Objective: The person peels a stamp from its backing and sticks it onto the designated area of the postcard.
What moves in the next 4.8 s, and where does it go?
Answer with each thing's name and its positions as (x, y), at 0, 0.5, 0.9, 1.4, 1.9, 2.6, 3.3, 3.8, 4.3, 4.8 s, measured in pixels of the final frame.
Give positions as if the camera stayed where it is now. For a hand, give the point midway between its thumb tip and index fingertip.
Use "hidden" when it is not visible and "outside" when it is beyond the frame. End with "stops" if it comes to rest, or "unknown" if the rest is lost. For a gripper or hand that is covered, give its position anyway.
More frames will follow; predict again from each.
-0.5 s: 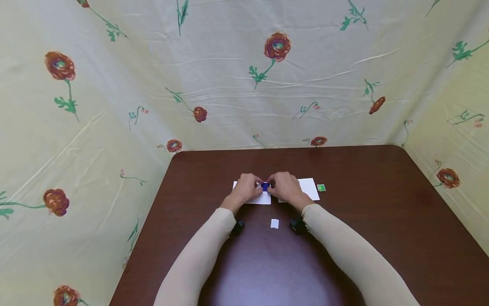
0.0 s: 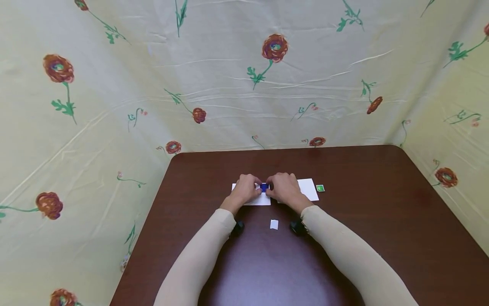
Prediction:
left hand: (254, 187) (254, 187) (253, 184) (255, 176) (267, 178) (276, 190) (275, 194) stops
right hand: (259, 187) (259, 187) (260, 183) (273, 171) (289, 169) (309, 179) (312, 187) (314, 187) (314, 188) (305, 189)

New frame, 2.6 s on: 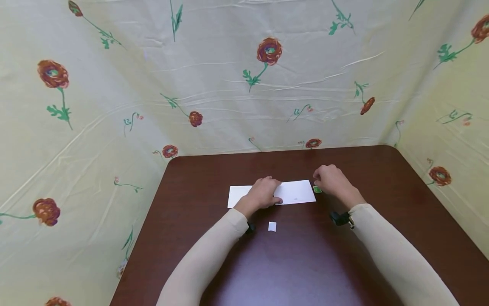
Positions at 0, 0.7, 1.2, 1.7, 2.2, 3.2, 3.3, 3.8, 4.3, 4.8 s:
green postage stamp: (317, 190) (317, 189) (319, 190) (317, 190) (308, 191) (294, 196) (293, 196) (291, 195) (288, 194) (288, 193)
right hand: (306, 180) (310, 188) (311, 188) (311, 189) (302, 190) (289, 195) (288, 195) (286, 195) (284, 195) (282, 194)

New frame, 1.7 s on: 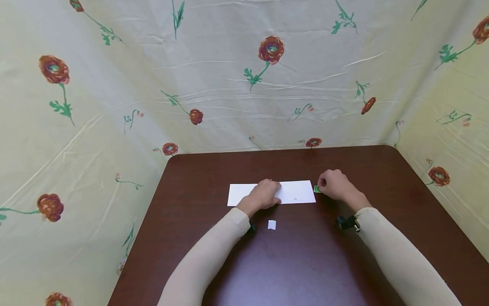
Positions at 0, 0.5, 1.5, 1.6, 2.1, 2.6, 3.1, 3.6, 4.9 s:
green postage stamp: (317, 189) (308, 190) (294, 195) (293, 195) (291, 194) (288, 193) (288, 192) stops
right hand: (311, 188) (303, 189) (290, 194) (289, 194) (287, 194) (285, 194) (283, 193) (280, 188) (277, 191)

